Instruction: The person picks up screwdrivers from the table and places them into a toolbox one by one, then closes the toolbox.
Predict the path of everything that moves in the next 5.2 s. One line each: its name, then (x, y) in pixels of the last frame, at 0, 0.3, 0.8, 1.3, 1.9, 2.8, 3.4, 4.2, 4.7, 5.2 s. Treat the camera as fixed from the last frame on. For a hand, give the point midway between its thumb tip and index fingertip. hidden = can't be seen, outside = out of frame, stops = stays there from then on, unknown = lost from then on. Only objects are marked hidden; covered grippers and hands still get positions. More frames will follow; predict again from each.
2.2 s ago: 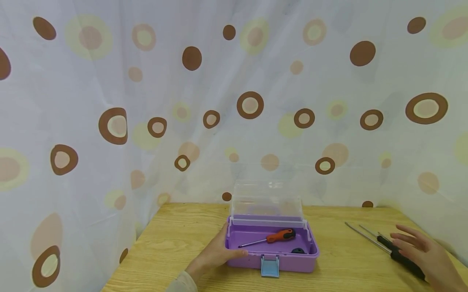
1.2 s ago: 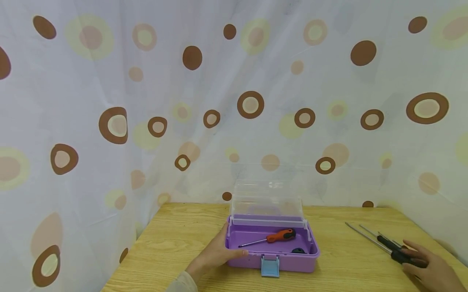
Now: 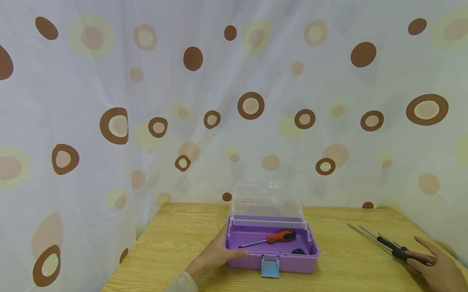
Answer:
large screwdriver with black and yellow handle: (396, 252) (398, 252) (395, 248) (387, 241) (363, 230) (322, 231) (304, 232) (289, 237) (284, 240) (279, 244)
right hand: (408, 242) (414, 240) (416, 236) (410, 230) (384, 220) (337, 216) (319, 217) (303, 219) (297, 218) (301, 212)

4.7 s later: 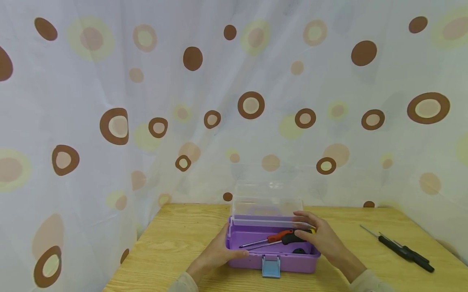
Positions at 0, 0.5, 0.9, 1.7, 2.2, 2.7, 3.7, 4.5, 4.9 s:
right hand: (297, 218) (302, 212) (305, 209) (306, 211) (316, 213) (337, 213) (371, 217) (385, 229) (385, 232)

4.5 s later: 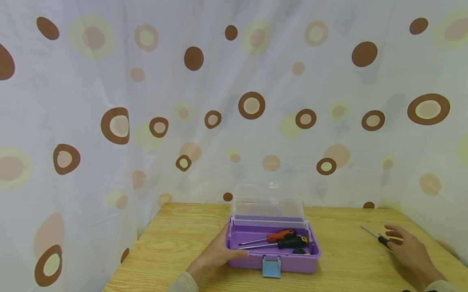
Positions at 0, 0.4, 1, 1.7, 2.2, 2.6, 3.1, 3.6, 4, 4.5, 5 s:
medium black screwdriver: (383, 241) (384, 242) (384, 241) (379, 232) (363, 220) (342, 214) (320, 215) (305, 213) (298, 214) (290, 215) (279, 213)
right hand: (385, 230) (385, 233) (388, 232) (389, 223) (375, 210) (354, 203) (331, 198) (315, 197) (306, 198) (299, 195) (304, 191)

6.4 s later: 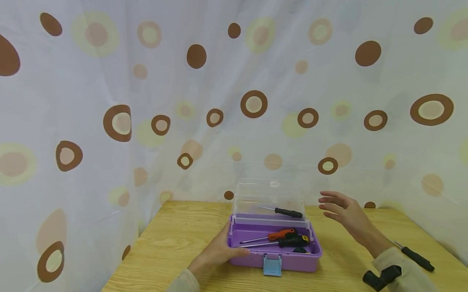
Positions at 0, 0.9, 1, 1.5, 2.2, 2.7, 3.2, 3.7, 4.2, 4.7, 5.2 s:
slim black screwdriver: (407, 251) (407, 251) (407, 251) (407, 251) (407, 251) (407, 251) (406, 251) (406, 248) (400, 240) (393, 230) (376, 223)
right hand: (324, 196) (372, 205) (381, 208) (401, 223) (414, 241) (413, 249) (414, 242) (418, 238) unknown

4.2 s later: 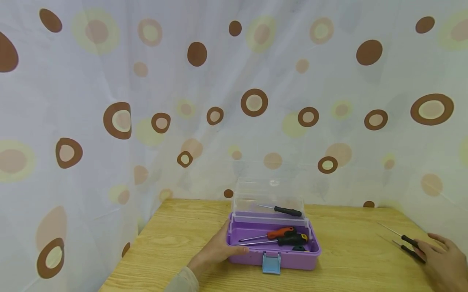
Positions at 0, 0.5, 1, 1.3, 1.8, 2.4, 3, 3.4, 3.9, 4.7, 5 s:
slim black screwdriver: (399, 239) (391, 229) (375, 222) (363, 218) (335, 211) (310, 208) (296, 213) (289, 211) (285, 212) stops

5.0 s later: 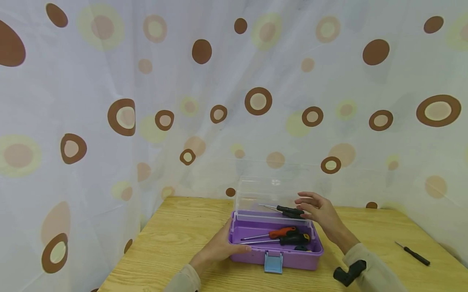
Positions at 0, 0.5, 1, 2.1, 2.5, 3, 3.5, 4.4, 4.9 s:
right hand: (302, 196) (311, 195) (330, 197) (365, 206) (377, 215) (403, 224) (413, 234) (417, 239) (420, 236)

